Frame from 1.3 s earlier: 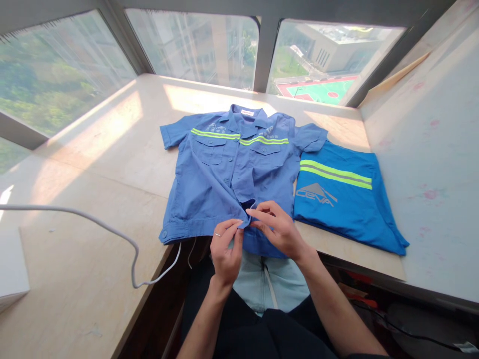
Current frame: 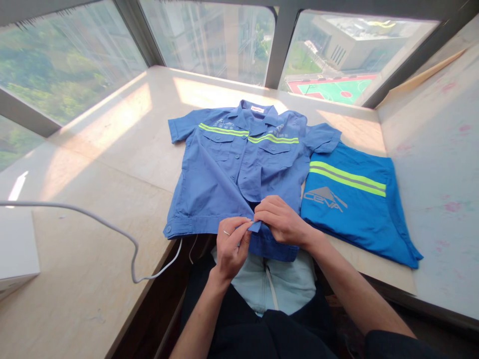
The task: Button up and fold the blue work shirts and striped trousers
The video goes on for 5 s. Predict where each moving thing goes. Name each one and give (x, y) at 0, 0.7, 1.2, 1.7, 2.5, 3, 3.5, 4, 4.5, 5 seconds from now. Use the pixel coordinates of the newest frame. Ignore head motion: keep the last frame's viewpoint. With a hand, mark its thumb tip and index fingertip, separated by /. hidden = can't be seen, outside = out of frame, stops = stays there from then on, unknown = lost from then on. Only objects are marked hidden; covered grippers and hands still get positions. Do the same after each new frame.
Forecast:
left hand: (248, 232)/(255, 225) (241, 226)/(242, 227) (236, 230)/(236, 247) (233, 232)/(234, 239) (199, 236)/(201, 234) (166, 217)/(165, 229) (146, 227)/(146, 243) (158, 246)/(149, 258) (231, 171)/(230, 161) (244, 172)/(235, 158)
right hand: (264, 218)/(252, 224) (257, 222)/(259, 230) (249, 229)/(252, 238) (249, 232)/(253, 240) (299, 224)/(302, 221) (291, 220)/(295, 221) (326, 216)/(328, 210) (310, 206)/(310, 199) (265, 150)/(256, 142) (261, 126)/(254, 130)

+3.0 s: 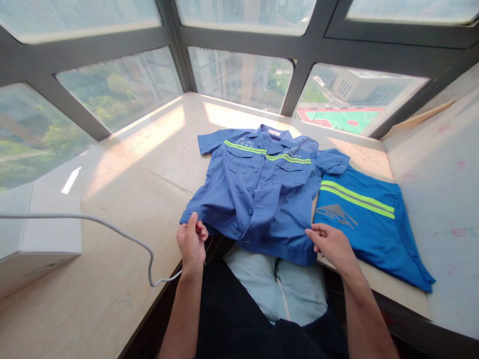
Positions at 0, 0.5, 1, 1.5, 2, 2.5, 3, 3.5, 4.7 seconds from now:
left hand: (200, 213)/(196, 224) (181, 221)/(178, 235) (196, 235)/(186, 244) (252, 181)/(251, 173) (262, 184)/(254, 171) (267, 177)/(257, 165) (253, 190)/(246, 177) (248, 210)/(248, 206) (252, 205)/(257, 205)
right hand: (306, 230)/(308, 232) (339, 227)/(340, 223) (324, 216)/(323, 212) (282, 166)/(274, 159) (278, 146)/(271, 149) (282, 138)/(277, 133) (271, 193)/(258, 191) (264, 211)/(248, 208) (261, 202)/(256, 206)

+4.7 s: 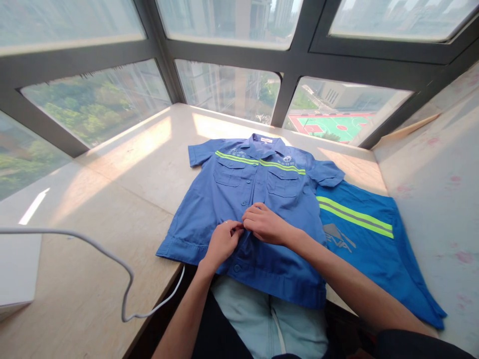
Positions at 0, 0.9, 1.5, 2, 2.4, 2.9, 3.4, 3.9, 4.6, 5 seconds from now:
left hand: (242, 229)/(247, 228) (243, 225)/(243, 224) (249, 233)/(244, 223) (239, 232)/(244, 223) (239, 230)/(245, 224) (239, 230)/(244, 225) (241, 231)/(243, 228) (237, 226)/(239, 239) (232, 227)/(234, 233) (217, 224)/(209, 213)
right hand: (251, 226)/(246, 229) (249, 226)/(243, 226) (248, 227)/(242, 226) (245, 226)/(242, 225) (247, 225)/(244, 226) (249, 223)/(244, 227) (250, 223)/(246, 219) (241, 235)/(244, 232) (240, 237)/(243, 230) (256, 253)/(256, 227)

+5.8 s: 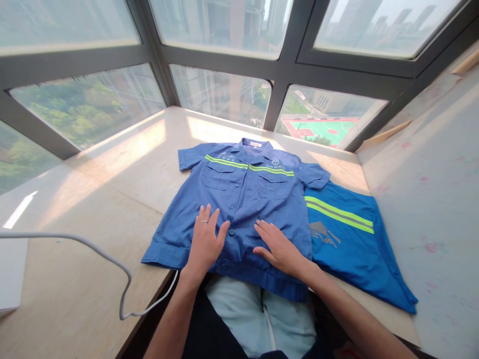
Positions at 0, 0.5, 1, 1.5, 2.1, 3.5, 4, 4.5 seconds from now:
left hand: (225, 222)/(218, 210) (241, 199)/(232, 197) (240, 188)/(239, 191) (241, 186)/(239, 192) (241, 185)/(239, 191) (239, 184)/(237, 189) (240, 184)/(239, 189) (241, 194)/(237, 192)
right hand: (254, 249)/(251, 226) (254, 203)/(248, 196) (253, 206)/(248, 199) (256, 202)/(254, 194) (255, 203)/(253, 194) (308, 221)/(300, 214) (303, 230)/(293, 224) (277, 209)/(269, 204)

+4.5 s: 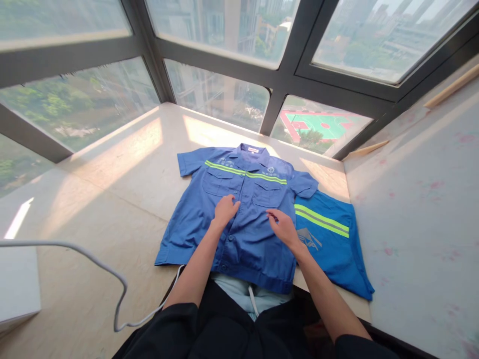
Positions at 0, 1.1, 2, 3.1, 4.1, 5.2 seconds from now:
left hand: (239, 202)/(235, 199) (236, 187)/(237, 188) (221, 211)/(214, 199) (229, 209)/(232, 210) (231, 209)/(232, 209) (234, 214)/(230, 205)
right hand: (271, 217)/(264, 212) (259, 204)/(253, 198) (245, 194)/(239, 185) (239, 202)/(237, 204) (236, 209)/(234, 211) (236, 211)/(230, 209)

